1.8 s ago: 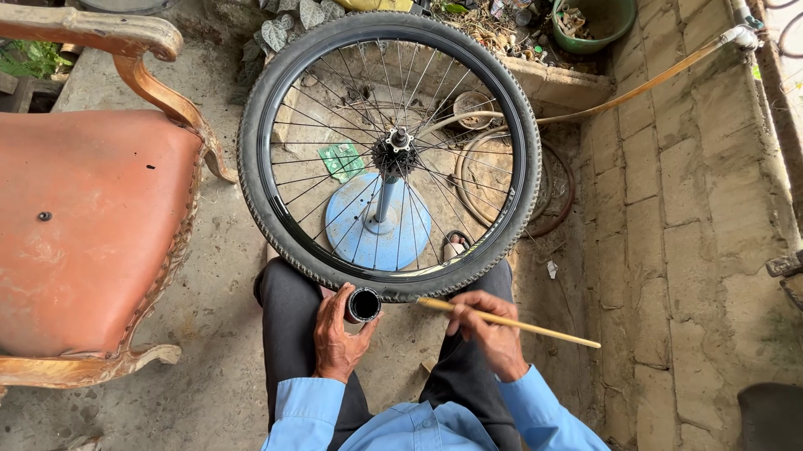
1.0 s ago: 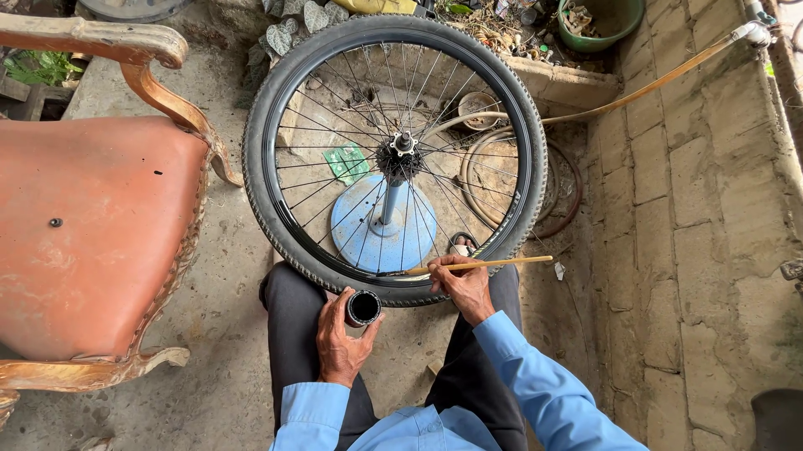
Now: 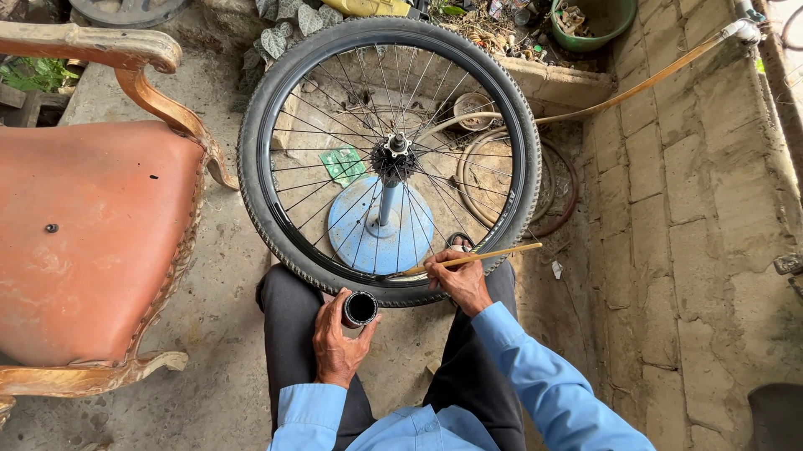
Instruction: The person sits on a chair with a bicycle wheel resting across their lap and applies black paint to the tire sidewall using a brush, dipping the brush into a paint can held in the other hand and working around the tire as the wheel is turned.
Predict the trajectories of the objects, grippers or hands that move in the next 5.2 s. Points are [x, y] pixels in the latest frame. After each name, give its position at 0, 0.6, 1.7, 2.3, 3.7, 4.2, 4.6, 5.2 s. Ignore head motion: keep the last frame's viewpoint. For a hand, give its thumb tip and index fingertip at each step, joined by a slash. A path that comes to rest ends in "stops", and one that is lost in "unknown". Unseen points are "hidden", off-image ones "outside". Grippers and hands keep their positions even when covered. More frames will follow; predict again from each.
long wooden paintbrush: [462, 261] [465, 259] [510, 274] [512, 301] [461, 295] [469, 299] [488, 299] [462, 300]
small can of black paint: [359, 311] [357, 312] [355, 317] [351, 326] [359, 317] stops
right hand: [429, 264]/[428, 266] [432, 263]/[431, 264] [479, 267]/[475, 265] [478, 293]/[471, 290] [421, 291]/[417, 286] [430, 294]/[427, 288] [445, 291]/[441, 288] [421, 293]/[418, 288]

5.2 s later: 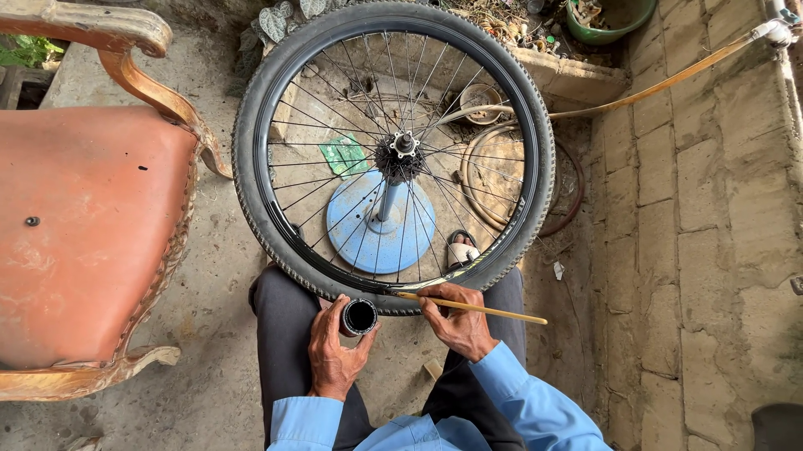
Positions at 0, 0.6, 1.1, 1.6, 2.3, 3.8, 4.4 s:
long wooden paintbrush: [464, 307] [469, 303] [480, 307] [486, 310] [491, 312] [481, 311] [502, 313]
right hand: [423, 298]/[420, 292] [429, 297]/[426, 290] [442, 301]/[438, 295] [443, 301]/[440, 295] [453, 304]/[450, 297] [440, 299]/[440, 295] [462, 299]/[460, 296]

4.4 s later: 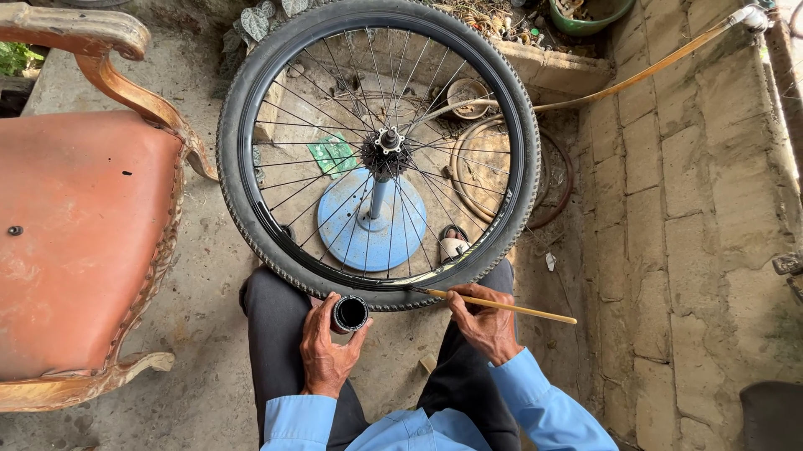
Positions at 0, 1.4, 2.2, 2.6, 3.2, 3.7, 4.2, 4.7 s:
long wooden paintbrush: [492, 304] [463, 287] [452, 291] [455, 285] [455, 287] [406, 265] [435, 271] [378, 246]
right hand: [451, 292]/[450, 289] [427, 283]/[425, 276] [415, 285]/[412, 281] [415, 278]/[414, 273] [412, 279]/[410, 275] [367, 263]/[366, 260] [394, 268]/[395, 264] [343, 245]/[341, 240]

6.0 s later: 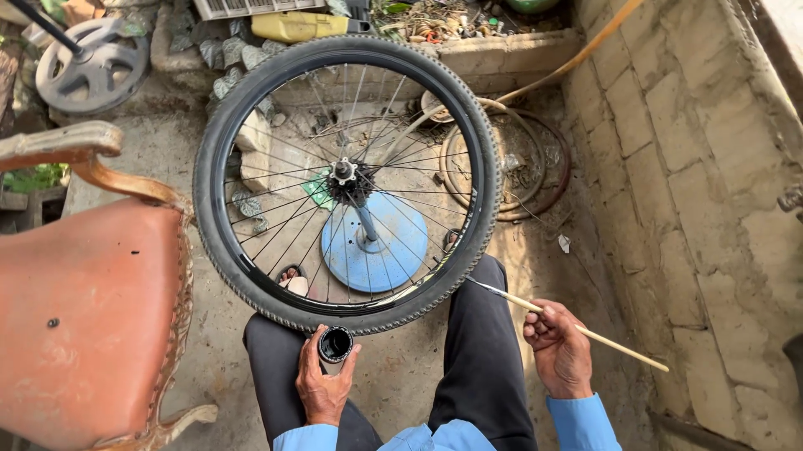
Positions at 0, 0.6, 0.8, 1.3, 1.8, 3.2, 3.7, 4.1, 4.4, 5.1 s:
long wooden paintbrush: [567, 323] [548, 334] [540, 330] [552, 311] [534, 224] [560, 316] [450, 294] [424, 291] stops
small can of black paint: [334, 347] [335, 348] [339, 348] [342, 350] [337, 356] [333, 351] [337, 354] [336, 359] stops
right hand: [551, 310]/[537, 303] [521, 319]/[507, 315] [517, 318]/[503, 314] [537, 278]/[533, 259] [508, 195]/[515, 189] [562, 279]/[531, 259] [403, 295]/[400, 296] [382, 296]/[379, 296] stops

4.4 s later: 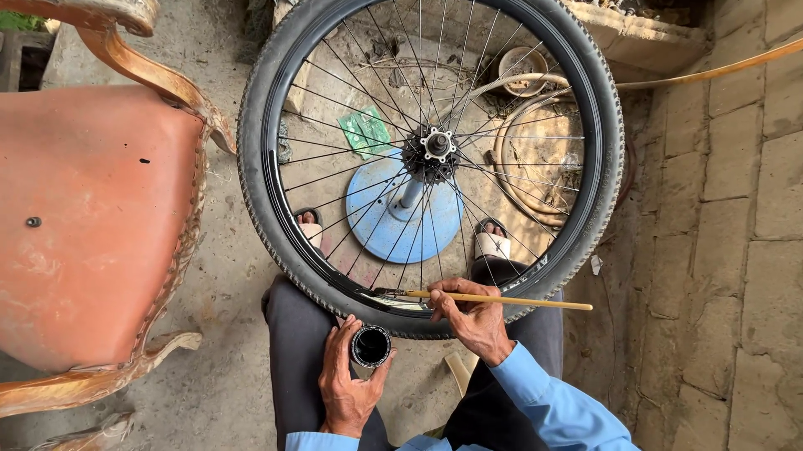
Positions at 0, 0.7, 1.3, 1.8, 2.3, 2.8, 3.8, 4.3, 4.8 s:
long wooden paintbrush: [483, 298] [479, 297] [485, 297] [490, 298] [498, 300] [507, 298] [499, 297] [506, 311] [476, 308]
right hand: [436, 293]/[430, 292] [433, 293]/[426, 292] [436, 293]/[431, 292] [443, 293]/[439, 295] [450, 294]/[445, 295] [459, 291]/[456, 293] [448, 290]/[446, 291] [458, 300]/[453, 293] [434, 300]/[428, 295]

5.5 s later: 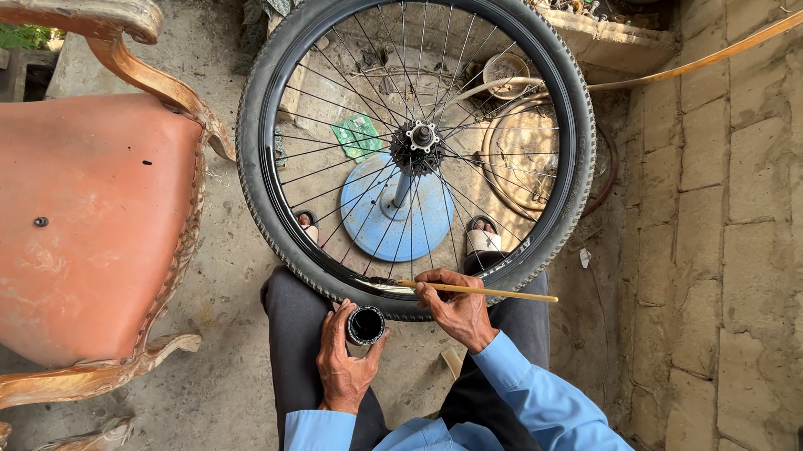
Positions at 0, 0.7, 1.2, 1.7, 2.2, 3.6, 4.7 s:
long wooden paintbrush: [463, 289] [474, 288] [501, 294] [477, 328] [457, 332] [458, 348] [490, 354]
right hand: [420, 283]/[417, 280] [430, 284]/[428, 281] [453, 282]/[451, 275] [429, 312]/[427, 302] [411, 315]/[410, 302] [416, 323]/[416, 309] [441, 328]/[441, 317]

